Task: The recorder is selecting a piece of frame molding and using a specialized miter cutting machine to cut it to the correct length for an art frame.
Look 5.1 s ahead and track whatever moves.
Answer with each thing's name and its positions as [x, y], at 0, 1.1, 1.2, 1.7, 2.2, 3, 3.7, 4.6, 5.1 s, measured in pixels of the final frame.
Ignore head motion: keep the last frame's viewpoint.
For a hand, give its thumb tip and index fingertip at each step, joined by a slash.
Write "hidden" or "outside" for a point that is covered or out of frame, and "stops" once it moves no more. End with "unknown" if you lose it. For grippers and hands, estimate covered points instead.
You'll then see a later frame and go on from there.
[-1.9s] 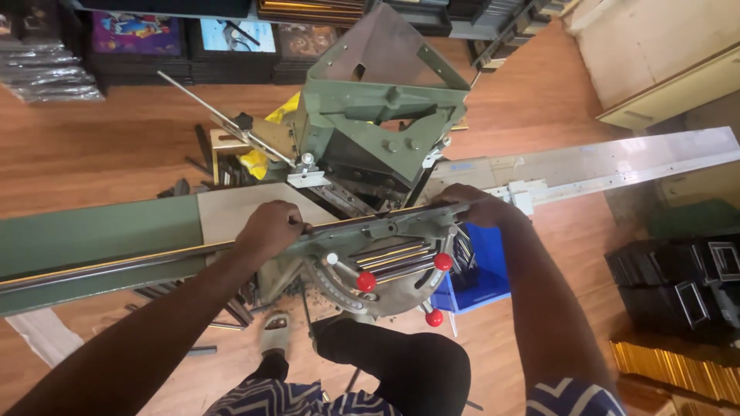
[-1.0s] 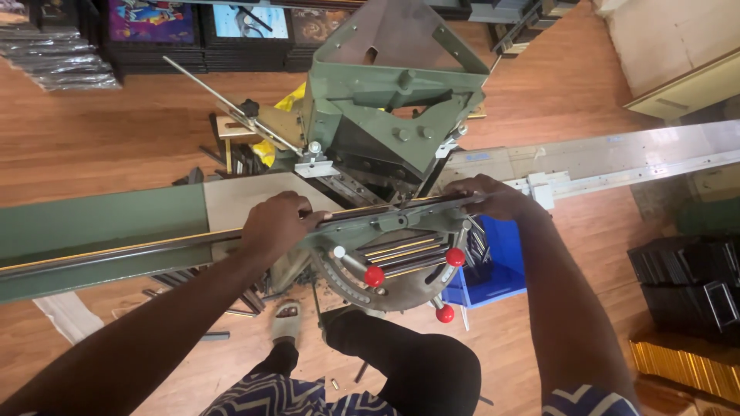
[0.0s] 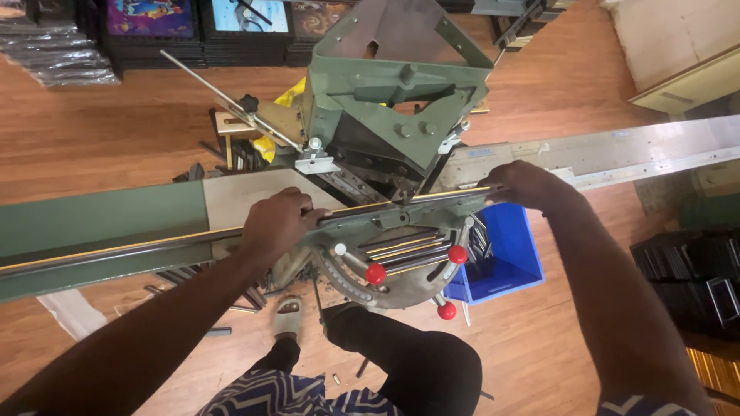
long black and gold molding strip: [199, 238] [187, 239] [185, 237] [193, 236] [246, 218] [276, 209] [263, 217] stops
short black and gold molding piece: [451, 194] [442, 279] [438, 277] [434, 260] [428, 253] stops
cutter feed lever with red knob: [446, 310] [446, 310] [446, 310] [446, 310] [463, 298] [459, 281] [474, 266] [482, 252] [485, 258]
left hand: [325, 214]/[304, 218] [350, 198]/[341, 196] [352, 199]/[351, 194] [284, 213]/[288, 209] [302, 202]/[302, 199] [343, 192]/[344, 199] [325, 200]/[330, 202] stops
right hand: [490, 202]/[478, 187] [420, 292]/[414, 290] [416, 284]/[408, 287] [412, 263]/[404, 277] [468, 294]/[469, 297] [438, 274]/[445, 269] [446, 260]/[458, 261] [456, 251]/[464, 251] [456, 254]/[464, 255]

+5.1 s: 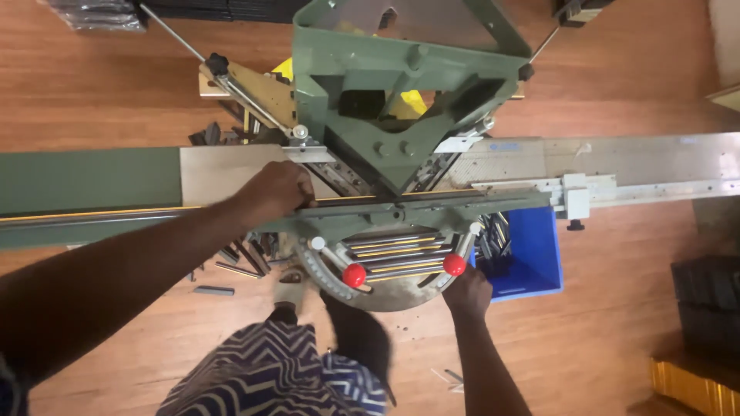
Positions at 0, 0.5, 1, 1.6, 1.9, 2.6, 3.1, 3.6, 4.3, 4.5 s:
long black and gold molding strip: [225, 209] [222, 209] [212, 209] [167, 207] [164, 209] [188, 213] [206, 211] [246, 205] [233, 211] [230, 212]
short black and gold molding piece: hidden hidden hidden [438, 191] [432, 198] [550, 319] [403, 287] stops
cutter feed lever with red knob: [468, 284] [477, 263] [472, 278] [431, 323] [431, 323] [431, 323] [431, 323] [439, 314] [466, 284] [466, 289]
left hand: [304, 197]/[308, 202] [301, 196]/[307, 202] [303, 200]/[307, 204] [279, 202]/[296, 191] [224, 203]/[237, 195] [305, 207]/[317, 199] [281, 202]/[290, 194] [288, 202]/[291, 196] [284, 209]/[283, 206] [284, 208]/[284, 205]
right hand: [443, 270]/[451, 272] [452, 258]/[461, 256] [445, 268]/[454, 269] [490, 239]/[495, 230] [477, 208]/[471, 181] [502, 288]/[494, 294] [393, 279]/[383, 291] [430, 302]/[449, 301] [452, 271]/[457, 274] [449, 272]/[456, 275]

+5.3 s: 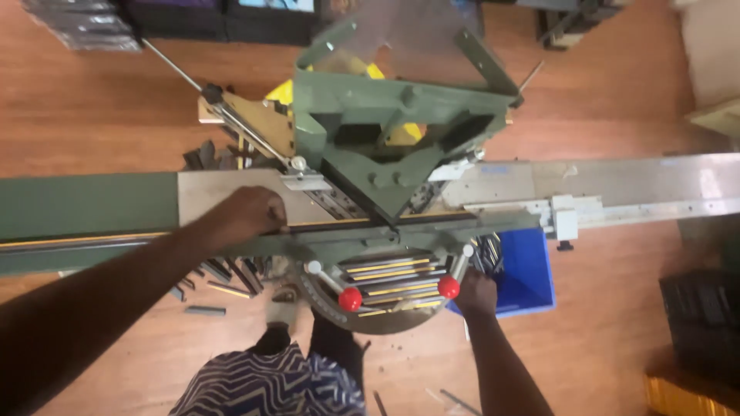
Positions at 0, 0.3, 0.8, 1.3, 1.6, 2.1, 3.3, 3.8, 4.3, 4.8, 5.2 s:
long black and gold molding strip: [220, 233] [187, 230] [167, 234] [154, 229] [153, 227] [167, 225] [234, 222] [236, 232] [251, 228] [241, 226] [239, 227]
short black and gold molding piece: hidden [436, 211] [436, 211] [441, 212] [456, 212] [562, 338] [402, 285] hidden hidden hidden hidden
cutter feed lever with red knob: [475, 287] [441, 326] [425, 345] [425, 345] [425, 345] [425, 345] [440, 324] [448, 316] [463, 300] [467, 296] [475, 278]
left hand: [281, 225]/[283, 224] [284, 224]/[287, 222] [286, 223]/[286, 219] [225, 221]/[232, 216] [221, 223]/[232, 219] [272, 219]/[279, 215] [285, 218]/[290, 214] [288, 224]/[290, 220] [285, 228]/[283, 223] [289, 226]/[286, 220] [284, 219]/[286, 222]
right hand: [455, 275]/[462, 275] [430, 302]/[441, 303] [496, 246]/[505, 218] [470, 236]/[451, 205] [465, 237]/[454, 207] [524, 310]/[517, 312] [417, 314]/[415, 315] [427, 296]/[439, 291] [448, 284]/[453, 283] [452, 277]/[460, 282] [456, 268]/[464, 267]

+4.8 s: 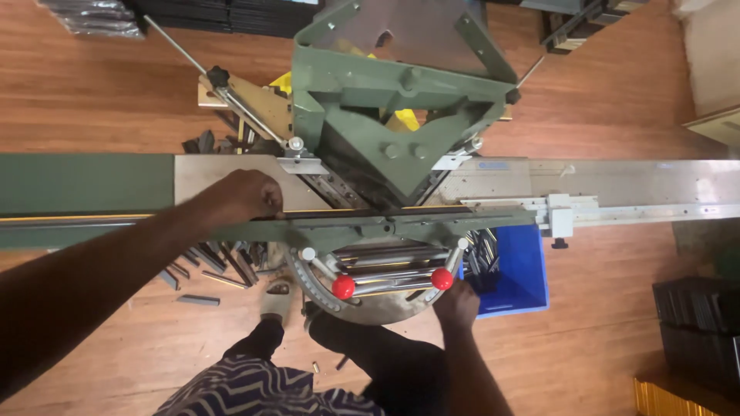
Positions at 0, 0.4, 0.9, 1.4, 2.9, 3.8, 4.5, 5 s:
long black and gold molding strip: [225, 216] [223, 217] [195, 212] [158, 216] [203, 218] [230, 215] [226, 222] [225, 218]
short black and gold molding piece: hidden hidden [434, 204] [434, 204] [395, 290] [398, 280] hidden hidden
cutter feed lever with red knob: [457, 298] [466, 280] [438, 319] [422, 333] [422, 333] [426, 327] [461, 300] [458, 297]
left hand: [276, 219]/[273, 213] [271, 211]/[273, 214] [277, 211]/[278, 209] [283, 209]/[268, 208] [243, 215]/[250, 205] [273, 212]/[277, 209] [272, 219]/[275, 218] [275, 213]/[276, 212]
right hand: [443, 278]/[451, 283] [447, 269]/[455, 268] [428, 293]/[438, 295] [489, 242]/[497, 222] [382, 286]/[369, 300] [408, 322]/[424, 311] [443, 288]/[447, 284] [440, 284]/[444, 282]

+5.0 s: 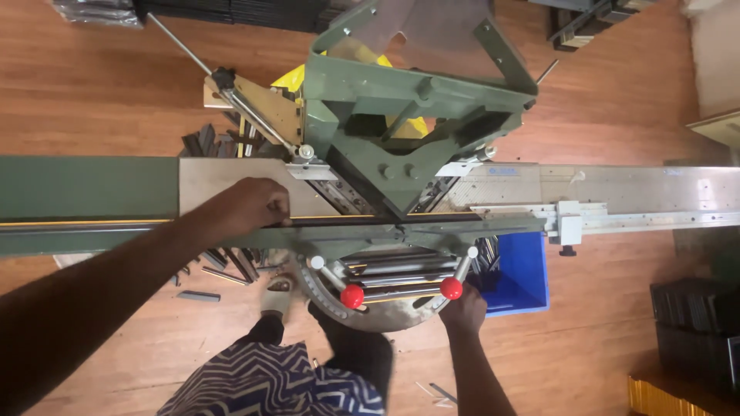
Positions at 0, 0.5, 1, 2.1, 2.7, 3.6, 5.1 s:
long black and gold molding strip: [231, 222] [233, 224] [221, 222] [165, 228] [183, 225] [182, 222] [211, 234]
short black and gold molding piece: hidden hidden [442, 214] [461, 224] [426, 320] [395, 303] hidden
cutter feed lever with red knob: [462, 303] [472, 285] [461, 309] [441, 335] [441, 335] [436, 355] [456, 315]
left hand: [282, 218]/[283, 216] [282, 222]/[279, 219] [283, 221]/[280, 217] [288, 213]/[274, 213] [299, 211]/[285, 211] [284, 219]/[291, 213] [274, 235]/[265, 227]
right hand: [444, 288]/[448, 286] [446, 278]/[456, 272] [435, 290]/[446, 286] [477, 241]/[475, 219] [416, 321]/[411, 321] [428, 341]/[418, 344] [436, 297]/[442, 293]

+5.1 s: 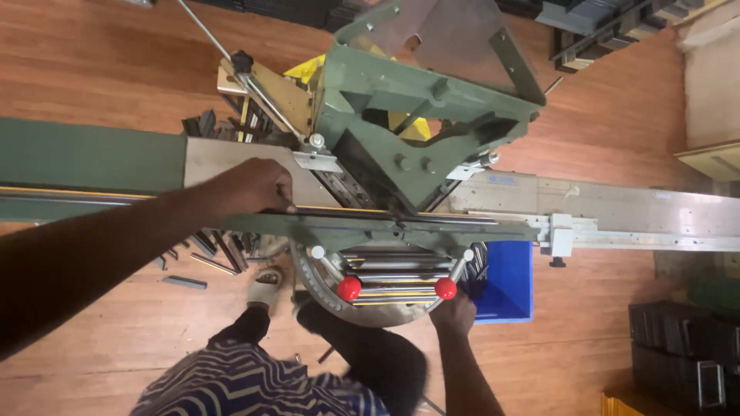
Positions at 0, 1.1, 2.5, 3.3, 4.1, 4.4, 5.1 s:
long black and gold molding strip: [231, 206] [232, 208] [180, 201] [166, 208] [215, 192] [241, 198] [241, 211]
short black and gold molding piece: hidden [438, 223] [456, 224] [393, 318] [391, 311] stops
cutter feed lever with red knob: [453, 309] [464, 295] [433, 325] [433, 325] [433, 325] [430, 320] [455, 304]
left hand: [291, 213]/[282, 205] [289, 211]/[282, 210] [289, 195]/[275, 198] [326, 205]/[330, 201] [297, 203]/[302, 198] [295, 204]/[300, 199] [294, 207]/[292, 207]
right hand: [435, 290]/[441, 287] [440, 283]/[451, 276] [473, 233]/[469, 212] [384, 311]/[373, 311] [401, 315]/[390, 332] [409, 316]/[429, 305] [435, 290]/[443, 290]

